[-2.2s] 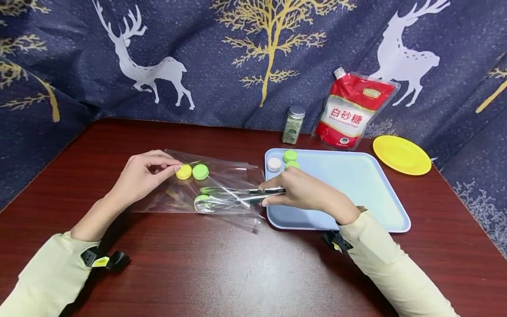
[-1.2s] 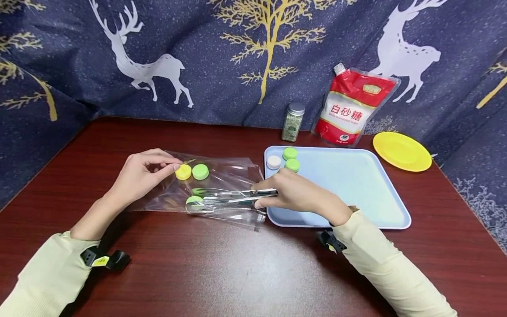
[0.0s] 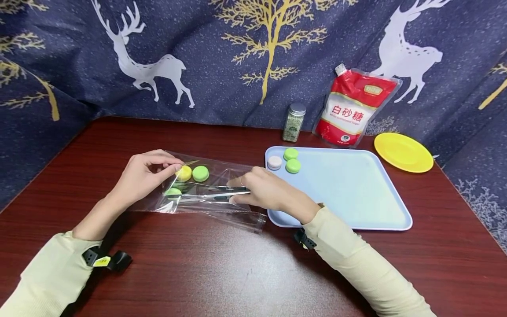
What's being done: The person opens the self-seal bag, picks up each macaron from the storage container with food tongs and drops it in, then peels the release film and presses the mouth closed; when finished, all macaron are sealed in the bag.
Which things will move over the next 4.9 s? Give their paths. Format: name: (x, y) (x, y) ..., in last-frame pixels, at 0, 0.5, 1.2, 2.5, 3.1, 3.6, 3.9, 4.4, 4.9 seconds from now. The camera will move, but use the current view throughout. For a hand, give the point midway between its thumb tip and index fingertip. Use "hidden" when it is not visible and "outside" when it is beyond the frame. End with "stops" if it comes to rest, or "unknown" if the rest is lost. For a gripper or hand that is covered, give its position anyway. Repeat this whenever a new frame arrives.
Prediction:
metal food tongs: (212, 195) (219, 196) (315, 166) (330, 168) (328, 169) (322, 173) (318, 178) (309, 182) (302, 187)
green macaron: (293, 166) (293, 166) (293, 166) (293, 166) (290, 165) (279, 169) (273, 176) (264, 181) (260, 186)
left hand: (179, 167) (179, 166) (176, 165) (171, 159) (169, 159) (169, 160) stops
right hand: (227, 195) (236, 195) (332, 177) (350, 177) (349, 179) (341, 183) (337, 187) (328, 191) (322, 194)

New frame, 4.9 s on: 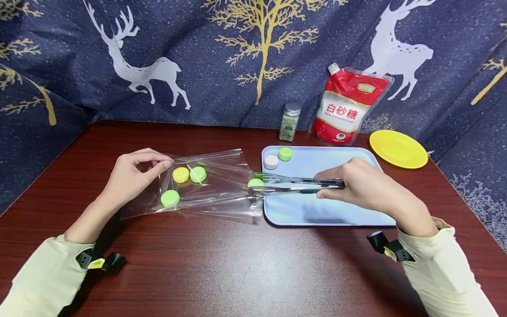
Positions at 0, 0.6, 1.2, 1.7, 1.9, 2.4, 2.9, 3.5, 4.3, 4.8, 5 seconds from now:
metal food tongs: (297, 185) (289, 187) (272, 193) (261, 196) (250, 197) (235, 198) (237, 186) (299, 180) (315, 164) (310, 167) (309, 168)
green macaron: (255, 185) (246, 190) (215, 199) (198, 202) (198, 202) (201, 200) (202, 193) stops
right hand: (316, 191) (308, 195) (300, 197) (286, 200) (275, 202) (251, 203) (255, 193) (314, 188) (333, 174) (327, 176) (325, 177)

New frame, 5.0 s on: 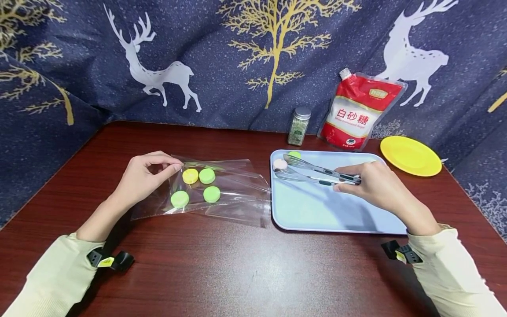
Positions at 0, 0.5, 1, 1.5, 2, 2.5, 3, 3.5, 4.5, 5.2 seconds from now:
metal food tongs: (318, 173) (316, 174) (314, 174) (314, 174) (315, 174) (319, 177) (317, 191) (303, 196) (278, 195) (255, 190)
pale pink macaron: (280, 165) (280, 165) (280, 165) (280, 165) (281, 165) (276, 171) (273, 189) (261, 194) (239, 195) (216, 190)
right hand: (335, 182) (332, 184) (331, 184) (330, 183) (331, 183) (336, 187) (335, 200) (320, 203) (297, 201) (273, 194)

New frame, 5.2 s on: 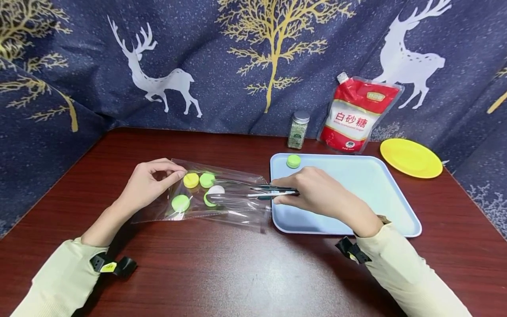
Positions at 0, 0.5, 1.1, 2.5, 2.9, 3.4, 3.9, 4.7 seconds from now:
metal food tongs: (253, 193) (236, 190) (230, 192) (229, 193) (230, 192) (230, 193) (227, 193) (221, 193)
pale pink macaron: (215, 193) (199, 191) (189, 195) stops
right hand: (271, 196) (253, 194) (249, 195) (250, 196) (250, 194) (248, 196) (243, 199) (235, 199)

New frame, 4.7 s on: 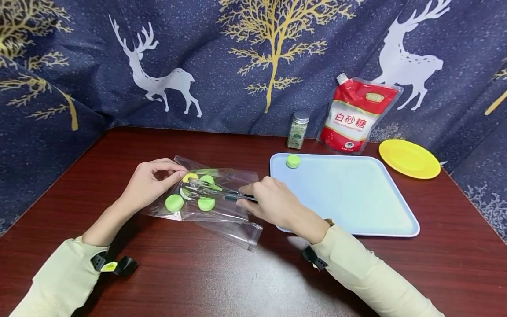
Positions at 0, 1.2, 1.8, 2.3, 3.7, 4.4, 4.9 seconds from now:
right hand: (235, 198) (242, 195) (237, 196) (238, 194) (236, 197) (242, 194) (246, 197)

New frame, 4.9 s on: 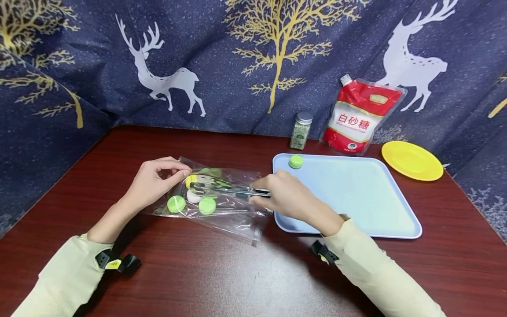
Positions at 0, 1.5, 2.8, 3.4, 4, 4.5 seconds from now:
metal food tongs: (231, 189) (329, 168) (319, 187) (299, 202) (265, 192) (251, 189)
green macaron: (295, 161) (295, 161) (268, 185) (259, 203) (229, 191) (218, 190)
left hand: (188, 174) (178, 170) (183, 175) stops
right hand: (249, 196) (346, 176) (339, 195) (316, 207) (283, 198) (267, 195)

